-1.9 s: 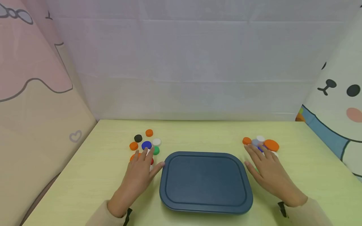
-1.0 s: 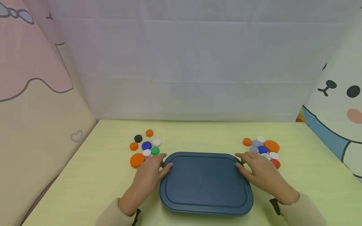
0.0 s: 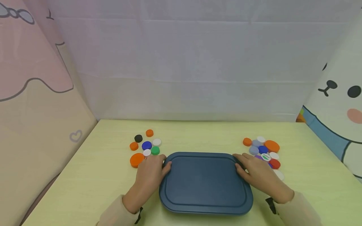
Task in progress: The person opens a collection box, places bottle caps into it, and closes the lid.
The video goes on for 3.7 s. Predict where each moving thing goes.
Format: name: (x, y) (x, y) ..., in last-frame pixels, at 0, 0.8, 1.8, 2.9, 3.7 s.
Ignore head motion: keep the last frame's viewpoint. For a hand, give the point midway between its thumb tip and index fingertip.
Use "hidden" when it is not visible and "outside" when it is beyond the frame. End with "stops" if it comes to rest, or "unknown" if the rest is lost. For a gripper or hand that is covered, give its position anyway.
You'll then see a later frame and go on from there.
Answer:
dark blue box lid: (206, 182) (205, 181) (204, 164) (200, 128) (200, 125)
left hand: (167, 165) (166, 165) (163, 147) (163, 115) (169, 121)
right hand: (234, 161) (233, 159) (235, 142) (234, 107) (229, 115)

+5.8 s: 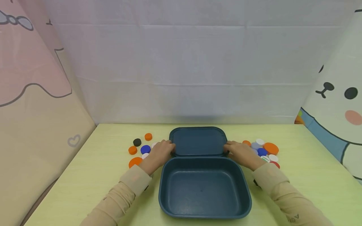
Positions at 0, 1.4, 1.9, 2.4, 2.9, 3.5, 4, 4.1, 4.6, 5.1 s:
purple bottle cap: hidden (257, 162) (257, 162) (257, 162) (256, 161) (253, 157) (243, 154) (240, 154) (226, 162) (218, 177)
left hand: (171, 153) (166, 155) (165, 163) (166, 167) stops
right hand: (225, 155) (254, 157) (256, 162) (255, 163) (254, 162) (251, 159) (242, 156) (240, 156) (224, 164) (218, 179)

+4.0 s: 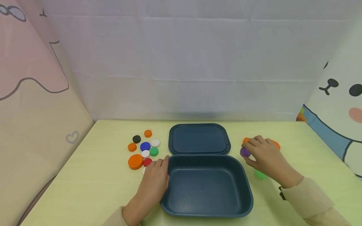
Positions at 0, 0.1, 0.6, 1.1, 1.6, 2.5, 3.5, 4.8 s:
purple bottle cap: (245, 152) (242, 152) (228, 161) (220, 175) stops
light green bottle cap: (261, 174) (261, 174) (261, 174) (261, 174) (261, 174) hidden (262, 172) (257, 166)
right hand: (244, 155) (241, 155) (226, 162) (219, 177) (218, 179) (236, 161) (261, 175) (257, 168)

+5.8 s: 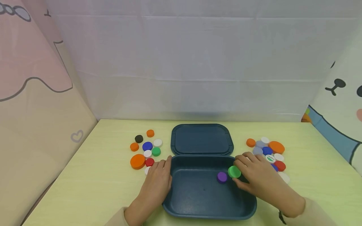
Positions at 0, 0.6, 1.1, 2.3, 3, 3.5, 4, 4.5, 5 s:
light green bottle cap: (234, 171) (226, 188) stops
right hand: (234, 173) (225, 190) (226, 192) (236, 160) (253, 151) (258, 151) stops

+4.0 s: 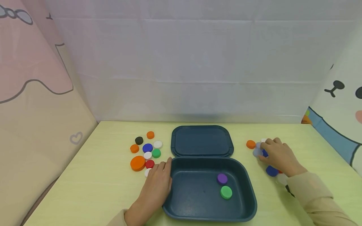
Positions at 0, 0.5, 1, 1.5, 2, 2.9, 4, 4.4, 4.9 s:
pale blue bottle cap: (257, 153) (257, 152) (257, 152) (254, 152) (244, 152) (218, 173) (215, 184) stops
right hand: (259, 154) (258, 153) (257, 153) (255, 153) (246, 155) (218, 176) (215, 186) (215, 175) (223, 161)

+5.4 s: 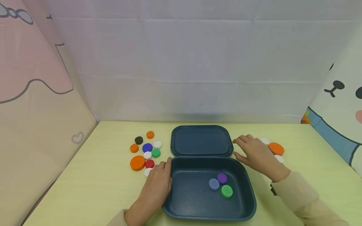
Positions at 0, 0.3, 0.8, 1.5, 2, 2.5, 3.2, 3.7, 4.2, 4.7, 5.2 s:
small orange bottle cap: (249, 143) (249, 143) (249, 143) (249, 143) (250, 144) (250, 144) (248, 144) (241, 152) (228, 170) (220, 188) (218, 197)
right hand: (234, 149) (240, 144) (248, 142) (250, 144) (250, 145) (251, 145) (251, 147) (243, 155) (229, 172) (220, 190) (217, 198)

